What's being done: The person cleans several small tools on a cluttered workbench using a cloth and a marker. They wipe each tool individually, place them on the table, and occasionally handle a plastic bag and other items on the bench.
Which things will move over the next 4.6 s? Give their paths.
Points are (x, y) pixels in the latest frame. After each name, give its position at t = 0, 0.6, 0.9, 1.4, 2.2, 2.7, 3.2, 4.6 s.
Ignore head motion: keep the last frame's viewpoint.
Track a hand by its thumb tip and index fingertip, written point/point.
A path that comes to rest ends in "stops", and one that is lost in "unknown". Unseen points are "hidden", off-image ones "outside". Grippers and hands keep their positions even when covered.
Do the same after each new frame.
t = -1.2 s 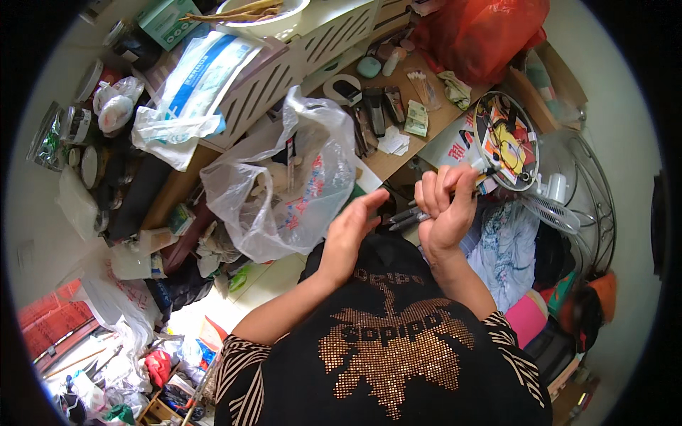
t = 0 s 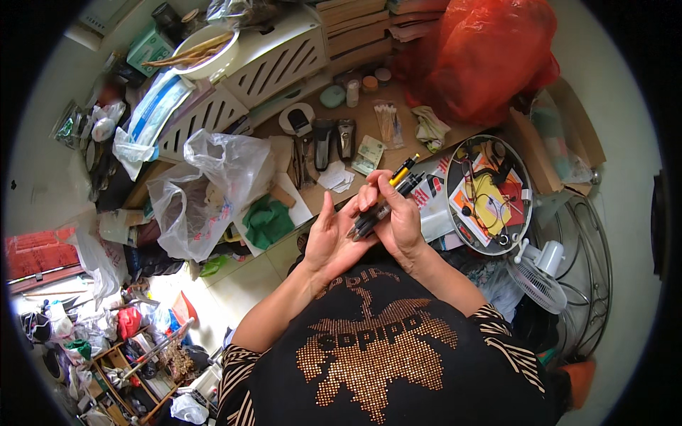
bunch of yellow and black pens: (386, 199) (382, 198) (367, 184) (357, 175) (413, 194) (431, 181) (429, 178) (442, 186)
off-white cloth with green trim: (430, 128) (430, 128) (430, 128) (428, 134) (414, 167) (476, 189) (465, 193) (473, 183)
left hand: (325, 190)/(377, 190) (361, 206)/(380, 216) (366, 192)/(381, 201) (357, 182)/(373, 182) (421, 196)/(422, 204) (428, 193)/(435, 204) (428, 188)/(435, 199) (442, 204)/(441, 210)
right hand: (387, 176)/(372, 179) (379, 177)/(354, 183) (389, 159)/(364, 159) (436, 128)/(439, 125) (429, 168)/(420, 163) (492, 174)/(473, 161) (486, 183)/(470, 169) (459, 178)/(463, 164)

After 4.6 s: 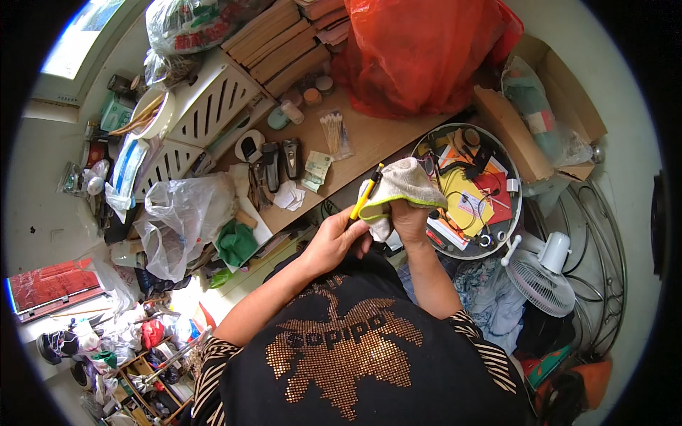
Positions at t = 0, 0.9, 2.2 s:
left hand: (365, 220)/(368, 226) (358, 218)/(370, 228) (349, 211)/(369, 228)
right hand: (384, 189)/(392, 170) (435, 178)/(414, 167) (420, 163)/(392, 146)

